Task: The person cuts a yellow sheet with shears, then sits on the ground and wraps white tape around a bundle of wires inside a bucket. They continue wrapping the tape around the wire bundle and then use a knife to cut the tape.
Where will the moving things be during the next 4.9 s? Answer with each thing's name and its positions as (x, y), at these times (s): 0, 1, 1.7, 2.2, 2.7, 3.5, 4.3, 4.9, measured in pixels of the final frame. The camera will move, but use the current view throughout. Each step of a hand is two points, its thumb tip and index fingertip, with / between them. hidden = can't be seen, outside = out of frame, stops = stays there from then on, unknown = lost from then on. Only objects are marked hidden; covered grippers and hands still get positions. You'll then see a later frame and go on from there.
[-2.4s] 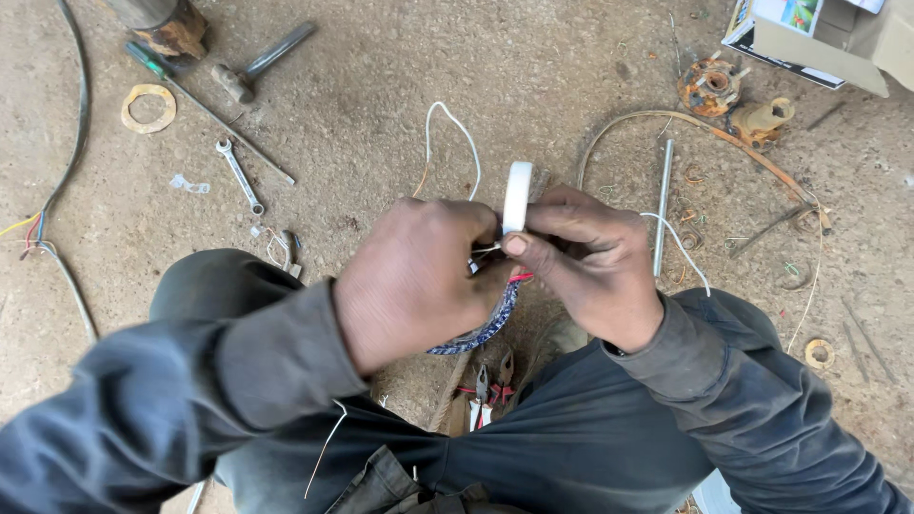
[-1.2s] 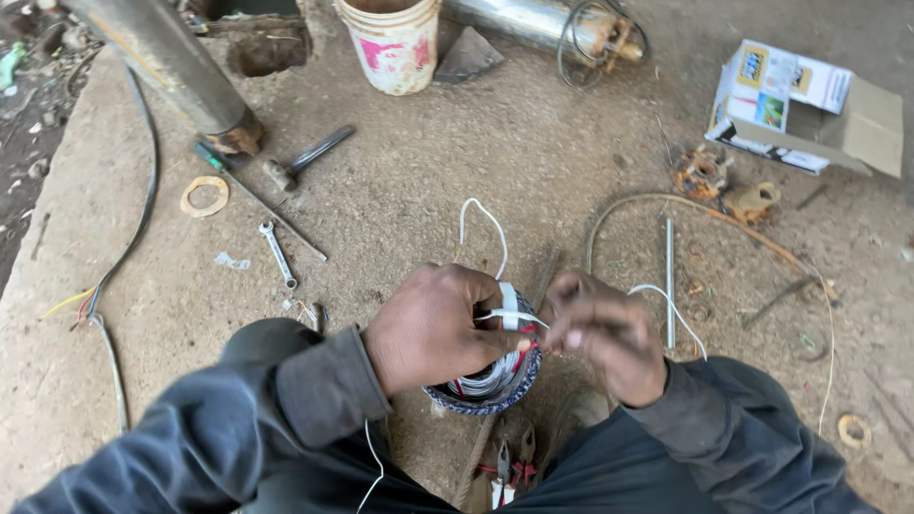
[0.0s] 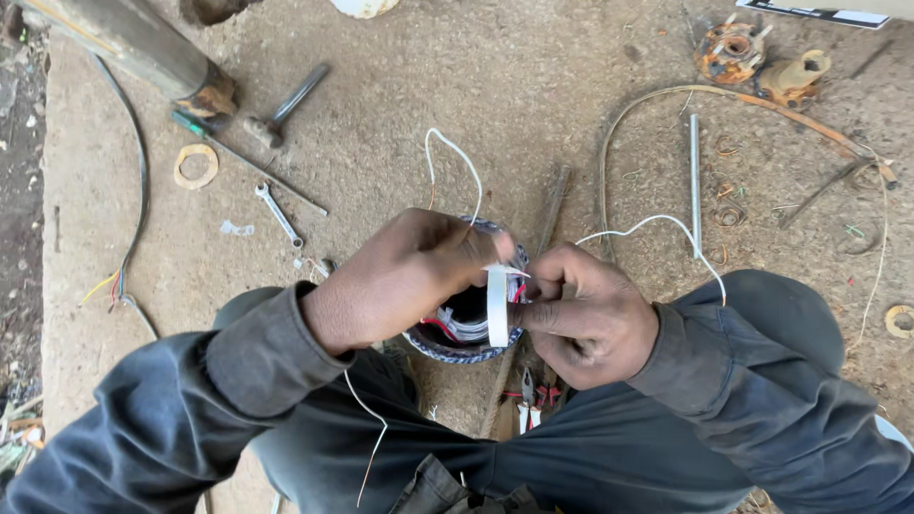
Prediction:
roll of white tape: (497, 306) (490, 231) (486, 253) (528, 250) (497, 243) (498, 232) (506, 250) (489, 305)
spliced bundle of white wires: (506, 270) (486, 274) (478, 277) (474, 266) (480, 284) (490, 275) (481, 275) (478, 272)
left hand: (500, 246)/(477, 282) (493, 277)/(467, 270) (491, 299)/(479, 277) (474, 221)/(490, 247) (488, 294)/(474, 276) (501, 289)/(486, 271) (502, 293)/(497, 271) (495, 306)/(461, 295)
right hand: (531, 317)/(509, 313) (528, 283)/(517, 253) (537, 284)/(524, 266) (527, 302)/(526, 275) (506, 292)/(501, 265) (519, 298)/(521, 250) (536, 292)/(531, 280) (529, 319)/(523, 331)

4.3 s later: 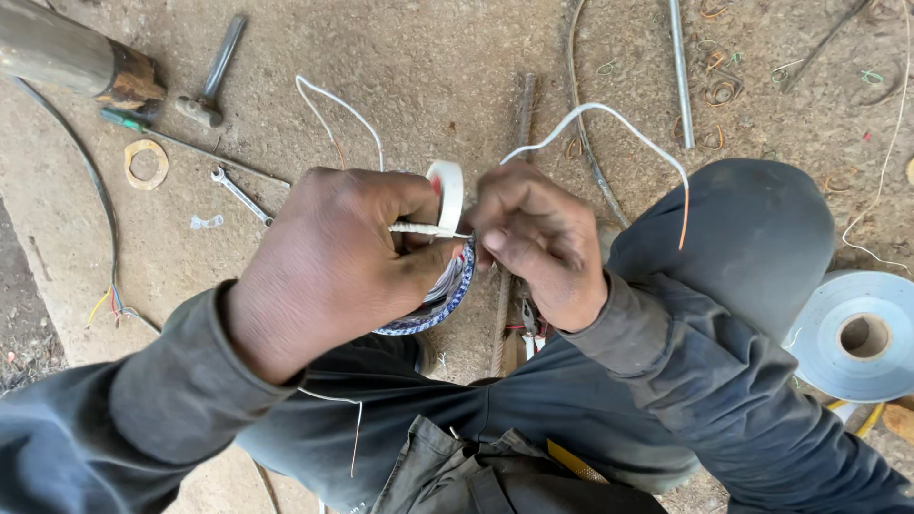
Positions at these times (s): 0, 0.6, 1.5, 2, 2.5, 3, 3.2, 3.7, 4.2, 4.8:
roll of white tape: (446, 197) (441, 261) (444, 272) (480, 180) (438, 169) (439, 207) (434, 181) (453, 245) (465, 266) (499, 235)
spliced bundle of white wires: (426, 230) (422, 227) (426, 221) (423, 208) (409, 206) (446, 204) (412, 207) (433, 209) (457, 211) (498, 180)
left hand: (451, 246)/(442, 223) (446, 262)/(409, 256) (448, 260)/(415, 254) (434, 223)/(453, 158) (428, 212)/(426, 108) (453, 263)/(453, 236) (425, 221)/(400, 100) (461, 271)/(458, 249) (500, 263)/(454, 234) (526, 238)/(518, 227)
right hand: (493, 234)/(483, 224) (492, 265)/(482, 282) (478, 272)/(469, 278) (466, 228)/(466, 202) (459, 225)/(459, 210) (460, 223)/(468, 204) (467, 226)/(469, 206) (479, 217)/(469, 183) (498, 226)/(474, 205) (533, 197)/(515, 182)

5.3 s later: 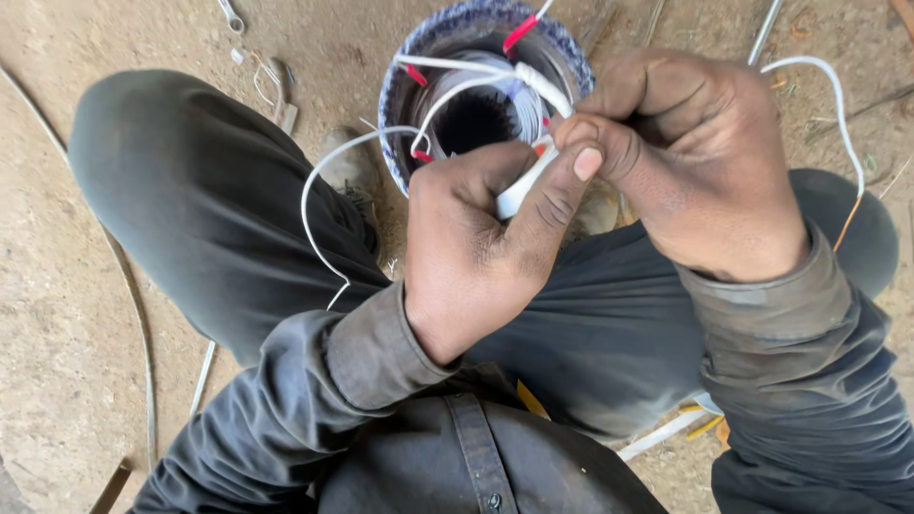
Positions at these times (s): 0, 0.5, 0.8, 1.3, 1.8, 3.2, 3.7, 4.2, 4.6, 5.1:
roll of white tape: (526, 180) (420, 203) (379, 207) (364, 215) (280, 320) hidden hidden hidden hidden hidden
spliced bundle of white wires: (540, 86) (563, 83) (512, 100) (514, 73) hidden (553, 74) stops
yellow-backed black tape strip: (533, 401) (533, 401) (533, 401) (533, 401) (533, 401) (527, 394) (516, 317) (493, 262) (487, 277) (495, 287)
left hand: (582, 158)/(542, 219) (487, 226)/(456, 227) (439, 229)/(420, 221) (412, 234)/(388, 248) (306, 356)/(308, 330) (423, 414)/(425, 393) (510, 338)/(514, 298) (491, 310)/(490, 290) (510, 322)/(508, 295) (516, 324)/(508, 298)
right hand: (574, 136)/(584, 139) (590, 93)/(616, 92) (541, 155)/(567, 117) (560, 121)/(536, 104) unknown

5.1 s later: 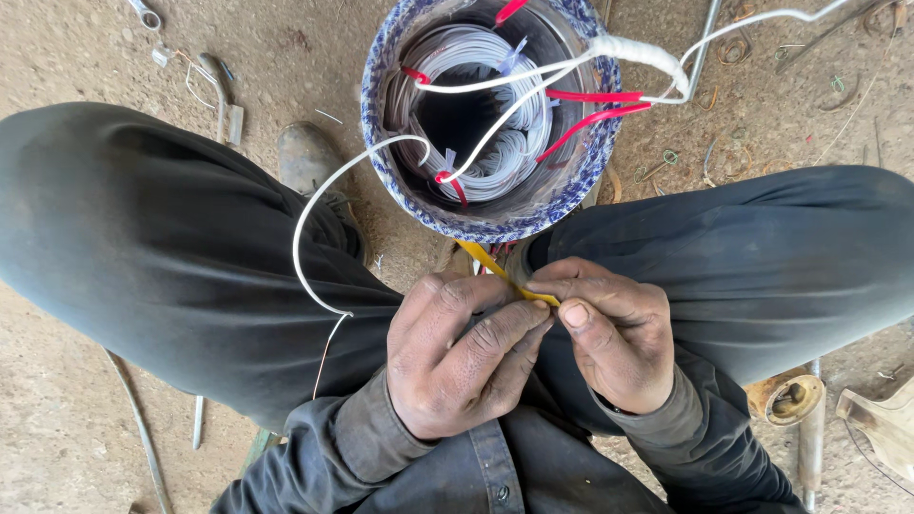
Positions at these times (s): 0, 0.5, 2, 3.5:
yellow-backed black tape strip: (507, 278) (524, 280) (533, 283) (505, 290)
left hand: (545, 321)/(539, 300) (545, 321)/(539, 296) (525, 347)/(527, 319) (512, 331)/(507, 311)
right hand: (574, 309)/(543, 289) (579, 307)/(560, 295) (544, 339)/(550, 322) (528, 326)/(539, 313)

